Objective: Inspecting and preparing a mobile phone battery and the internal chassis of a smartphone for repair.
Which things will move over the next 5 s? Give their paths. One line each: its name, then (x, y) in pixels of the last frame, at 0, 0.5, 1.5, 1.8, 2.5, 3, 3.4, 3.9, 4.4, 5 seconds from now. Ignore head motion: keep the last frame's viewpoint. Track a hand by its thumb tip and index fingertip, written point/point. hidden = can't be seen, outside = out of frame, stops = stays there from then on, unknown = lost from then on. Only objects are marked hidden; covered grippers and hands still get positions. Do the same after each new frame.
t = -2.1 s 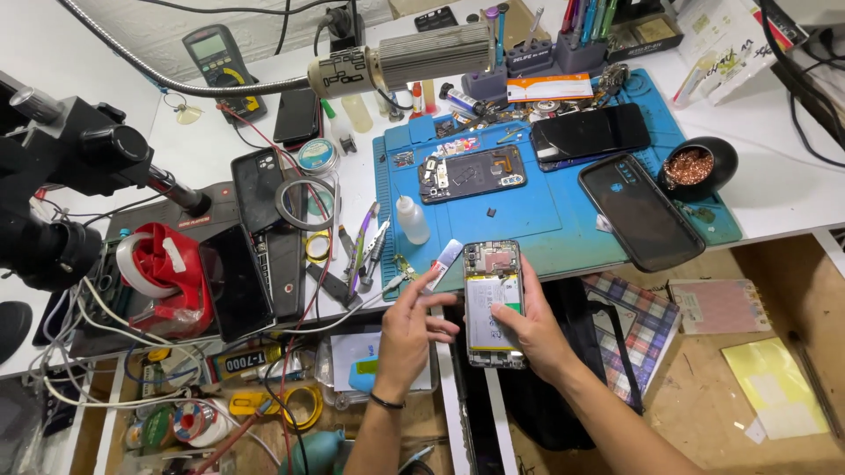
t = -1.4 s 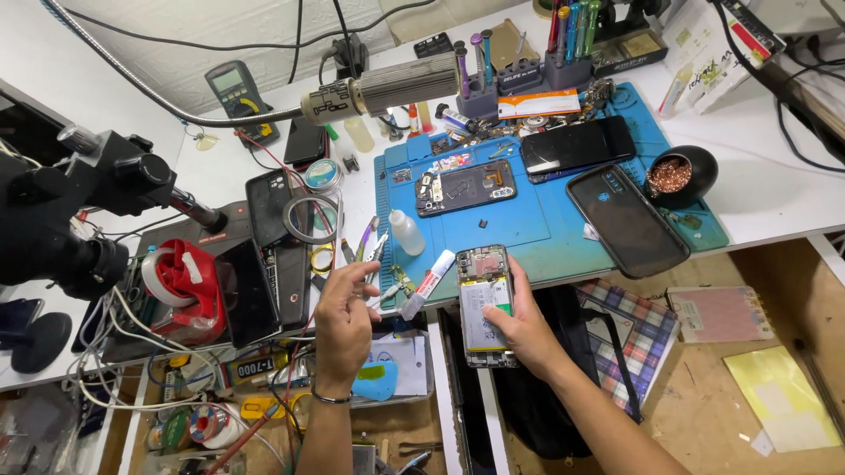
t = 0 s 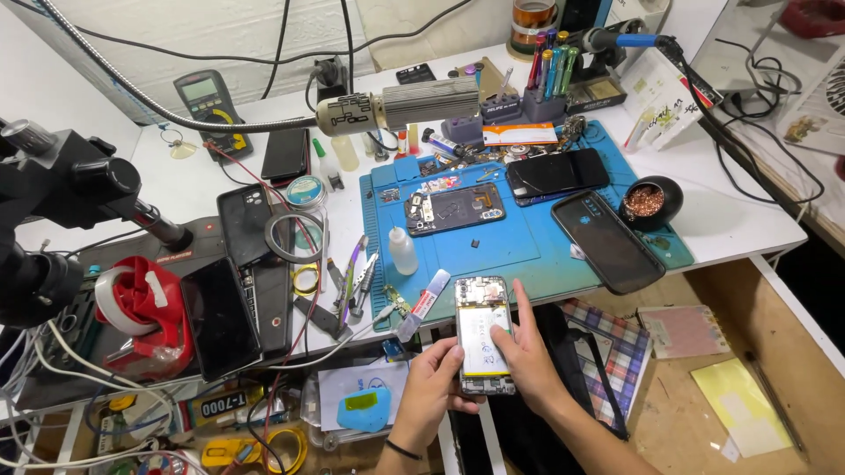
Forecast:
opened smartphone chassis with battery: (485, 335) (485, 331) (483, 324) (482, 326) (482, 329) (488, 320) (493, 327) (502, 330) stops
slim silver precision tool: (364, 285) (364, 285) (364, 285) (364, 285) (364, 285) (364, 285) (364, 285) (375, 267) (382, 319) (496, 287)
left hand: (462, 347)/(474, 342) (461, 348)/(468, 343) (459, 355)/(469, 349) (456, 365)/(467, 358) (456, 360)/(465, 353) (447, 344)/(457, 338) (374, 330)/(379, 312) (379, 280)/(364, 283) (408, 321)/(402, 298) (486, 278)/(474, 293)
right hand: (493, 325)/(517, 279) (492, 322)/(517, 275) (500, 302)/(540, 264) (499, 304)/(537, 268) (500, 310)/(541, 267) (500, 309)/(535, 262) (504, 312)/(532, 265) (515, 316)/(545, 266) (513, 312)/(539, 265) (523, 306)/(537, 266)

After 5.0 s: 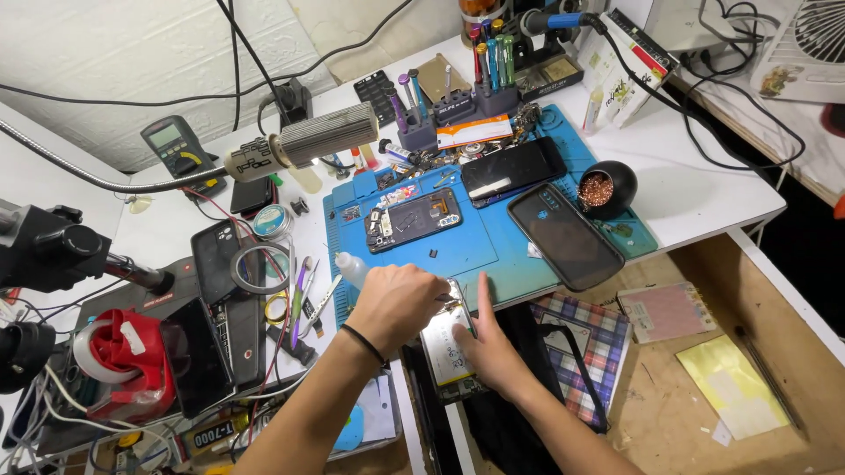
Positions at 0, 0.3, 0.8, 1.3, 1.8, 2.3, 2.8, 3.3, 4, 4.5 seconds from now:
left hand: (433, 291)/(421, 308) (433, 289)/(421, 305) (455, 292)/(476, 294) (456, 289)/(466, 294) (455, 286)/(462, 296) (450, 294)/(466, 296) (454, 297)/(470, 293) (463, 282)/(466, 290) (459, 286)/(462, 295) (464, 290)/(467, 296)
right hand: (451, 323)/(485, 272) (450, 321)/(485, 272) (456, 322)/(478, 281) (454, 316)/(476, 274) (450, 314)/(470, 274) stops

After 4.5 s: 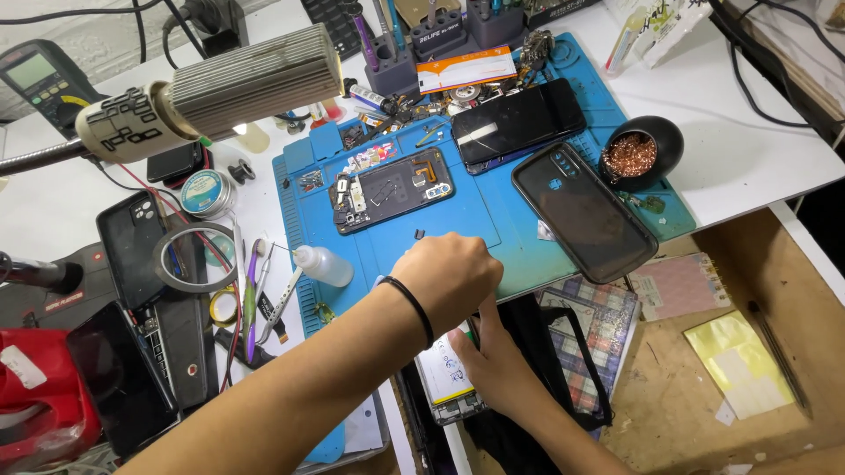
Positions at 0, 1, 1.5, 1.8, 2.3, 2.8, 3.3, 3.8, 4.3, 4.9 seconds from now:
left hand: (463, 286)/(467, 293) (442, 318)/(462, 310) (444, 311)/(457, 316) (446, 311)/(455, 316) (449, 304)/(456, 307) (440, 321)/(455, 309) (437, 311)/(449, 317) (436, 308)/(445, 313) (440, 317)/(456, 309) (432, 313)/(447, 316)
right hand: (454, 332)/(466, 271) (442, 327)/(453, 284) (441, 326)/(457, 279) (440, 326)/(457, 278) (446, 330)/(463, 273) (443, 328)/(453, 280) (442, 330)/(454, 282) (444, 327)/(450, 294) (445, 326)/(450, 285) (443, 326)/(448, 297)

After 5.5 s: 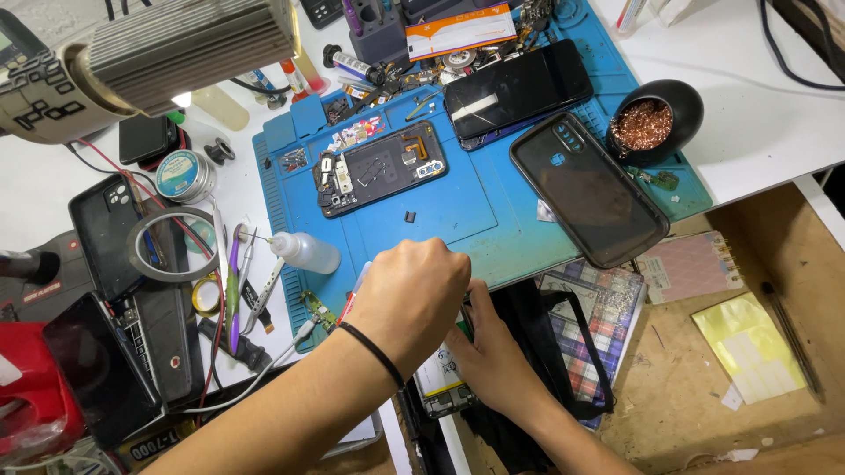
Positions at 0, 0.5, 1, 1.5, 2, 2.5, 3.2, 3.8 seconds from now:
opened smartphone chassis with battery: (438, 346) (438, 344) (438, 346) (433, 334) (443, 315) (440, 304) (437, 299) (439, 325)
slim silver precision tool: hidden hidden hidden (209, 316) (254, 249) stops
left hand: (425, 291)/(434, 300) (434, 297)/(453, 292) (428, 293)/(445, 299) (209, 357)/(216, 312) (230, 298)/(240, 264) (428, 401)/(438, 364) (395, 366)/(411, 324) (386, 370)/(407, 344)
right hand: (431, 314)/(440, 283) (437, 315)/(450, 273) (432, 311)/(449, 257) (443, 326)/(472, 248) (451, 314)/(464, 256) (452, 321)/(464, 253) (499, 293)/(473, 258) (487, 289)/(470, 284)

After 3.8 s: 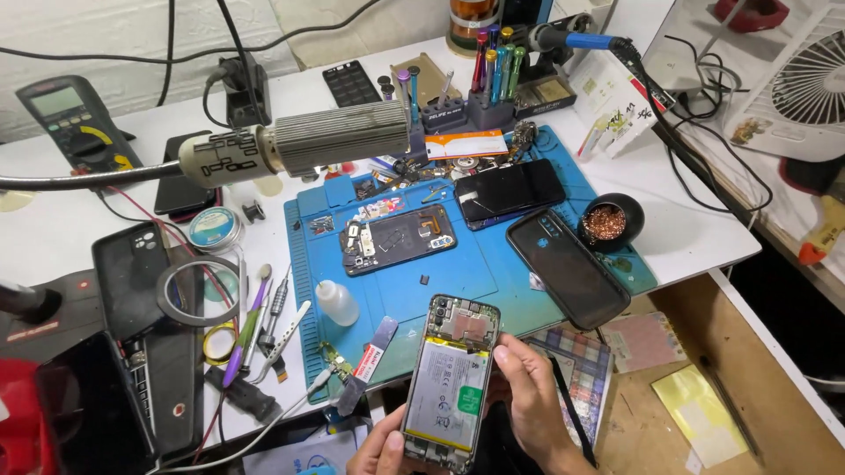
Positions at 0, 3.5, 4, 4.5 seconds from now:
opened smartphone chassis with battery: (450, 383) (462, 367) (465, 347) (459, 380)
right hand: (497, 348)/(479, 346) (498, 336)/(509, 369) (500, 330)/(515, 369) (503, 336)/(506, 371)

